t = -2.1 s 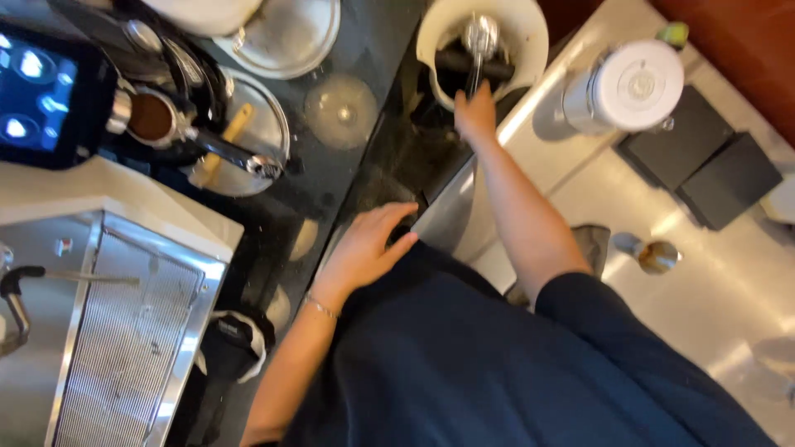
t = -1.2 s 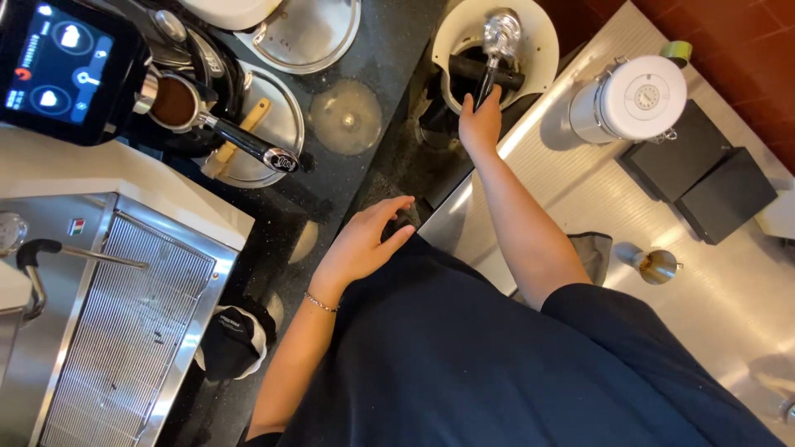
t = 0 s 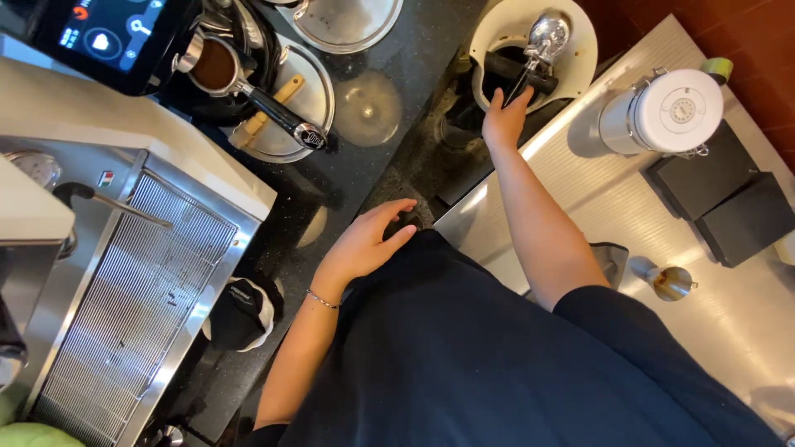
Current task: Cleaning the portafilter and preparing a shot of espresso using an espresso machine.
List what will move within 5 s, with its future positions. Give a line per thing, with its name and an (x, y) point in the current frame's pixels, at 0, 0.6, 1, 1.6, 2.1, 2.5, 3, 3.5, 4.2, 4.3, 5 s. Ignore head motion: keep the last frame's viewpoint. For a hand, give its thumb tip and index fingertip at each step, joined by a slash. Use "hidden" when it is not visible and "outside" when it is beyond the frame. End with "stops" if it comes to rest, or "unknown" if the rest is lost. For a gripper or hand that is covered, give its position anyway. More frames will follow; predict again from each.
empty black-handled portafilter: (542, 48) (535, 96) (346, 201) (250, 195) (286, 113) (400, 89) (517, 53) (524, 49) (530, 50) (524, 55) (522, 34)
wooden-handled brush: (268, 109) (268, 109) (262, 92) (254, 70) (246, 49) (558, 2) (597, 67) (602, 80) (610, 83) (608, 85) (624, 72)
left hand: (412, 229)/(411, 198) (409, 245)/(408, 218) (358, 256)/(366, 270) (290, 259)/(291, 239) (320, 181)/(317, 171) (405, 152)/(401, 143) (485, 102)/(474, 82) (490, 89)/(483, 67) (485, 94)/(482, 69) (484, 93)/(481, 69) (494, 99)/(494, 96)
right hand: (489, 85)/(500, 87) (482, 138)/(480, 137) (328, 264)/(309, 228) (362, 27)/(365, 35) (288, 40)/(280, 22) (543, 1)/outside (602, 63)/(600, 68) (590, 73)/(587, 78) (587, 79)/(583, 83) (588, 78)/(584, 82) (615, 79)/(586, 80)

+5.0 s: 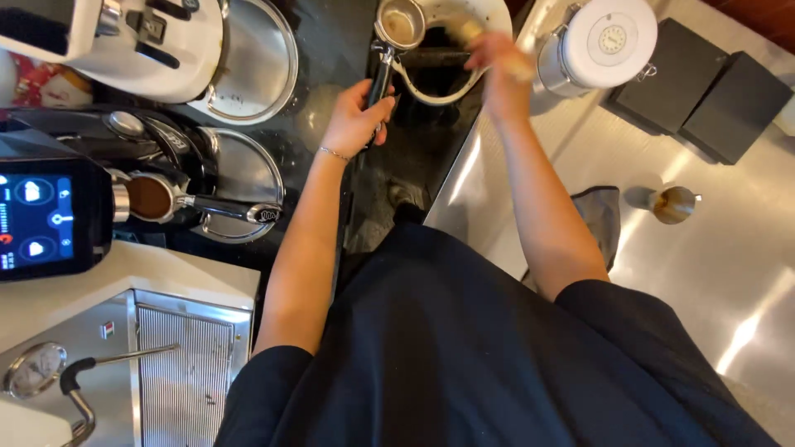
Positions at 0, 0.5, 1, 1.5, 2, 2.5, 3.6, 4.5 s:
empty black-handled portafilter: (394, 40) (409, 68) (407, 75) (406, 80) (413, 81) (416, 92) (401, 82) (377, 78)
wooden-handled brush: (489, 47) (463, 68) (452, 79) (456, 107) (499, 74) (457, 100) (453, 86) (438, 104)
left hand: (394, 109)/(395, 104) (395, 128)/(391, 120) (395, 131)/(390, 125) (392, 131)/(385, 122) (395, 134)/(389, 122) (393, 141)/(391, 126) (383, 140)/(373, 111) (368, 143)/(351, 119)
right hand: (493, 51)/(472, 59) (449, 59)/(461, 64) (440, 73)/(452, 77) (453, 82)/(461, 84) (476, 66)/(483, 73) (450, 86)/(463, 90) (436, 77)/(447, 87) (425, 91)/(436, 94)

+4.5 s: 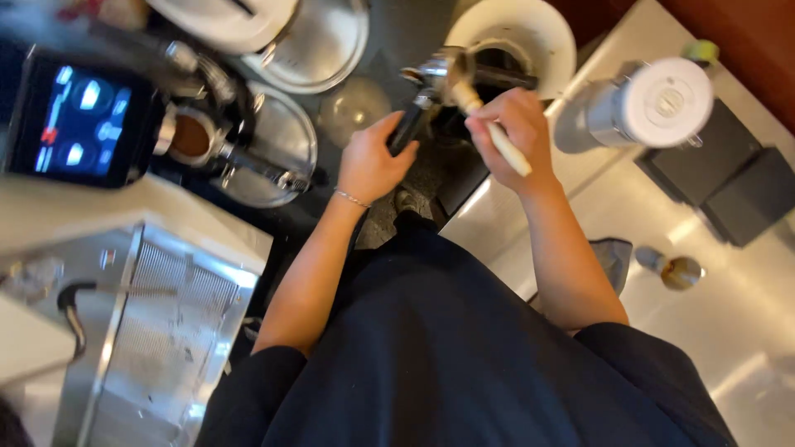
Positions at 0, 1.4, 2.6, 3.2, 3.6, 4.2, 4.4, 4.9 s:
empty black-handled portafilter: (435, 82) (243, 242) (238, 244) (257, 296) (326, 308) (355, 373) (352, 390) (335, 384)
wooden-handled brush: (488, 122) (195, 186) stops
left hand: (410, 144)/(398, 117) (272, 291)/(261, 265) (275, 293)/(269, 272) (264, 350)/(241, 304) (329, 385)/(287, 367) (263, 393)/(265, 417) (266, 394)/(265, 394) (282, 411)/(289, 397)
right hand: (482, 108)/(493, 114) (129, 140)/(107, 132) (247, 149)/(237, 134) (324, 275)/(313, 278) (333, 348)/(334, 341) (360, 400)/(362, 395) (359, 417)/(361, 412) (346, 412)/(351, 406)

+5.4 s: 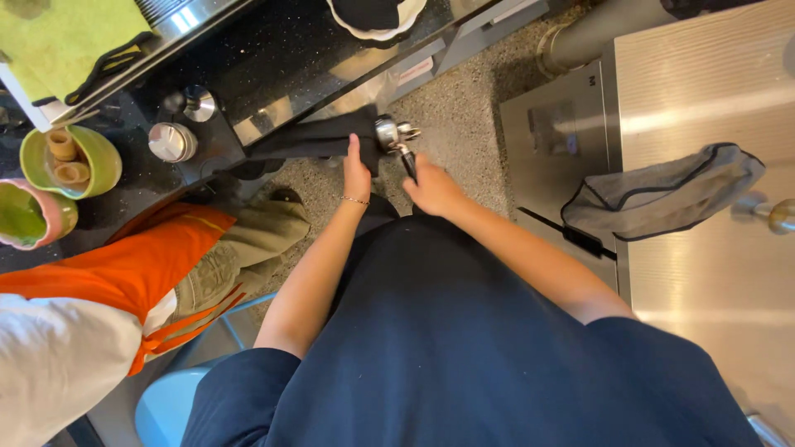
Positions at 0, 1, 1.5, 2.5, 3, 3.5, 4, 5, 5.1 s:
empty black-handled portafilter: (394, 138) (399, 121) (382, 134) (558, 26) outside outside outside outside outside
dark cleaning cloth: (323, 139) (330, 145) (322, 151) (282, 138) stops
left hand: (356, 140)/(370, 152) (343, 137)/(345, 155) (372, 154)/(368, 174) (529, 112)/(522, 125) outside outside outside outside outside
right hand: (407, 178)/(418, 168) (411, 167)/(414, 163) (397, 180)/(406, 166) (516, 99)/(496, 82) outside outside outside outside outside

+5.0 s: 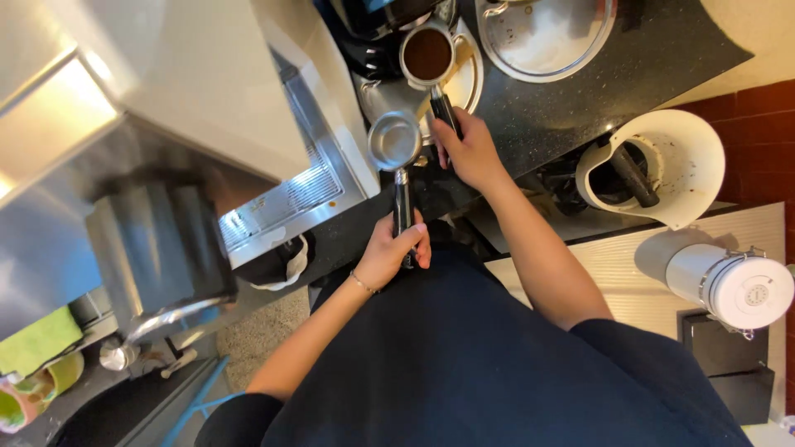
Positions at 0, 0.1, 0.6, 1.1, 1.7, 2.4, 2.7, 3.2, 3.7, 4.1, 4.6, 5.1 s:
empty black-handled portafilter: (397, 158) (398, 156) (424, 74) (411, 53) (412, 56) hidden hidden hidden hidden hidden hidden hidden
black-handled portafilter with coffee grounds: (432, 75) (449, 82) (514, 98) (488, 118) (491, 125) (262, 269) (180, 335) (143, 396) (138, 386) (128, 387) (122, 392) (119, 395)
round silver coffee distributor: (118, 354) (118, 354) (118, 354) (118, 354) (118, 354) (118, 354) (118, 354) (88, 354) (115, 345) (143, 344) (153, 330) (160, 333)
left hand: (423, 225)/(419, 230) (425, 221)/(421, 223) (449, 138)/(447, 146) (445, 105)/(443, 118) (420, 190)/(417, 177) (248, 344)/(259, 324) (175, 401)/(187, 398) (148, 438)/(163, 441) (131, 437)/(145, 436) (120, 440)/(134, 442) (111, 445)/outside (105, 446)/(122, 446)
right hand: (435, 121)/(440, 132) (448, 130)/(451, 139) (509, 150)/(504, 156) (490, 165)/(485, 169) (473, 190)/(470, 181) (242, 350)/(230, 315) (149, 373)/(147, 354) (24, 445)/outside (33, 433)/(3, 446) outside/(22, 438) (56, 427)/(69, 416) (69, 427)/(69, 422)

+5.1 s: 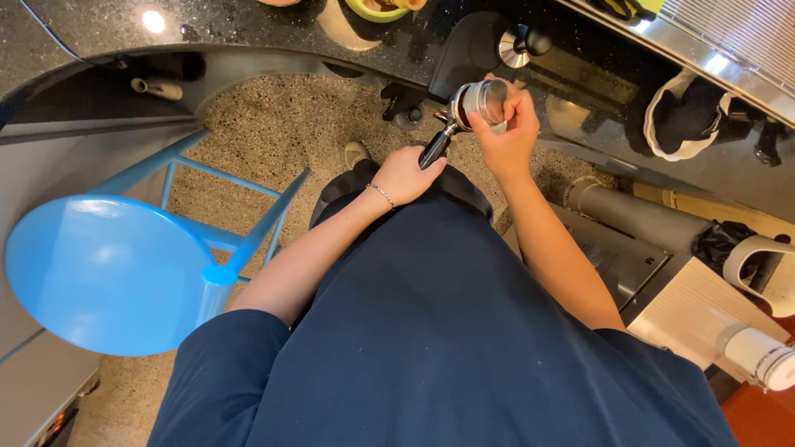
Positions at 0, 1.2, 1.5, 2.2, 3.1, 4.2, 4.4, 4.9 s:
black-handled portafilter with coffee grounds: (456, 120) (460, 133) (459, 132) (472, 126) (467, 128) (461, 132) stops
round silver coffee distributor: (488, 102) (477, 115) (477, 117) (554, 99) (486, 104) (482, 120) stops
right hand: (474, 111)/(507, 113) (506, 131)/(476, 116) (486, 128)/(521, 98) (545, 130)/(564, 68) (476, 121)/(506, 85) (507, 146)/(480, 108) (501, 147)/(479, 107) (485, 148)/(492, 99)

